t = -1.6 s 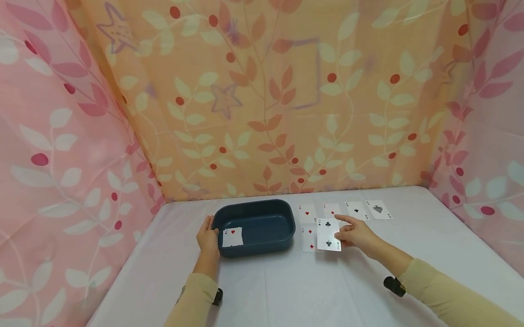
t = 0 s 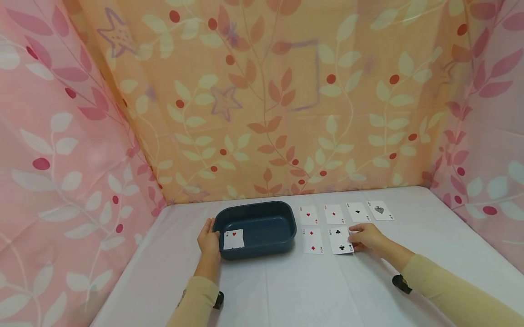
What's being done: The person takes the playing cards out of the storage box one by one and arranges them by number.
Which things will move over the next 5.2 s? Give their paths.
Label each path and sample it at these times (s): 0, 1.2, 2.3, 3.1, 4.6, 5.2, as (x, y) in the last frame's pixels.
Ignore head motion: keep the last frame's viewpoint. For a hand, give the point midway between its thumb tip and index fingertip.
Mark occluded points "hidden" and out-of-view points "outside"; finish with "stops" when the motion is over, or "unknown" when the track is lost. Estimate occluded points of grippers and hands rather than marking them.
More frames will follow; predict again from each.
right hand: (350, 237) (316, 224) (273, 222) (241, 232) (235, 242) (231, 241)

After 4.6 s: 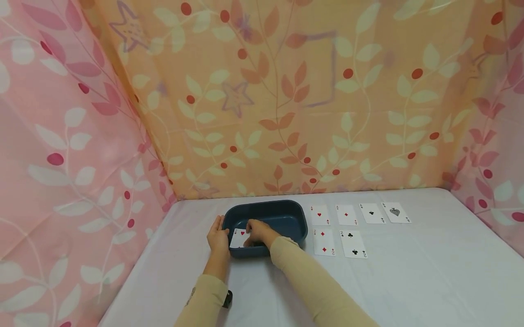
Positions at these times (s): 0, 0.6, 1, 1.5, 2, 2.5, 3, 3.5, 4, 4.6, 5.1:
two of hearts playing card: (240, 238) (238, 237) (237, 235) (254, 226) (281, 224) (305, 226) (323, 227) (340, 227) (354, 228) (372, 236) (380, 242)
right hand: (244, 240) (240, 239) (242, 233) (258, 216) (286, 211) (308, 211) (325, 212) (343, 212) (357, 214) (376, 221) (386, 228)

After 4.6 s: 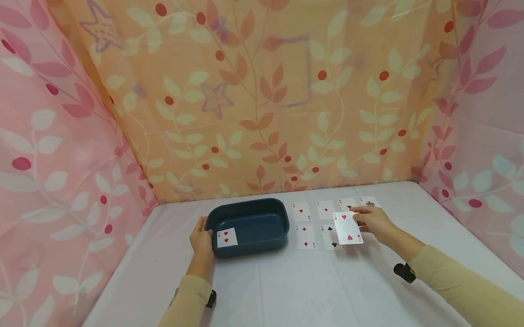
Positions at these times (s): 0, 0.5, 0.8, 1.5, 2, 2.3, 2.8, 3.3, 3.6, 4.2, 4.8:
two of hearts playing card: (347, 228) (355, 233) (360, 234) stops
right hand: (353, 215) (362, 220) (367, 221) (372, 224) (375, 222) (365, 215) (329, 210) (297, 211) (279, 213) (249, 222) (230, 238)

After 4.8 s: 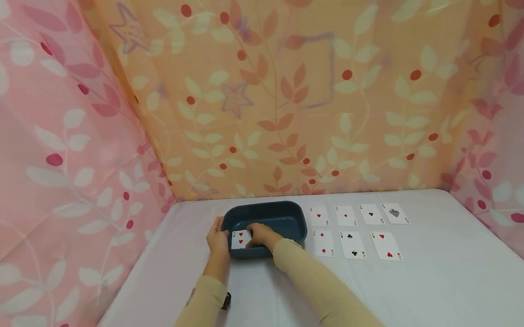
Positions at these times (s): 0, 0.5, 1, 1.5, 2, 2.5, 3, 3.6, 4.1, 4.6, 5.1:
three of hearts playing card: (241, 240) (241, 239) (241, 235) (261, 227) (279, 229) (295, 231) (312, 238) (326, 250) (332, 265) (335, 282) (332, 282)
right hand: (245, 239) (244, 240) (244, 228) (265, 217) (284, 218) (300, 219) (316, 226) (329, 238) (334, 252) (334, 266) (337, 263)

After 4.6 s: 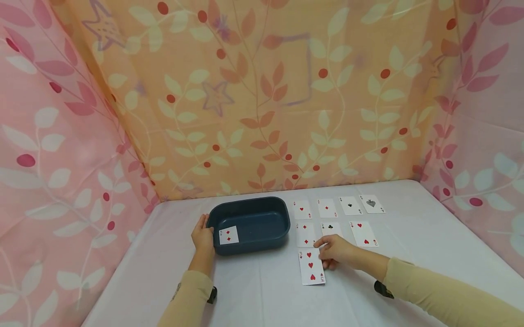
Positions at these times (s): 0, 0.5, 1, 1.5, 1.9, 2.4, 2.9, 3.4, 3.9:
three of diamonds playing card: (228, 235) (228, 235) (228, 235) (228, 235) (228, 235) (228, 235) (224, 236) (224, 233) (237, 226)
right hand: (316, 256) (318, 253) (308, 237) (273, 220) (248, 224) (233, 235) (229, 237) (231, 230) (244, 215)

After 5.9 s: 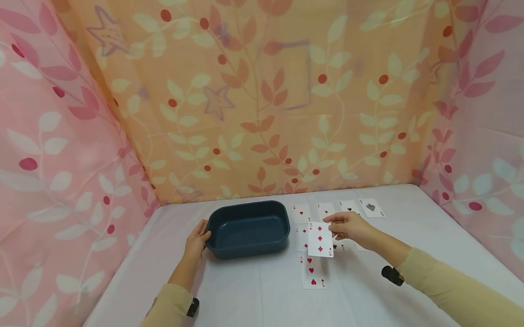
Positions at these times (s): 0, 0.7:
three of diamonds playing card: (320, 239) (335, 256)
right hand: (325, 226) (339, 242)

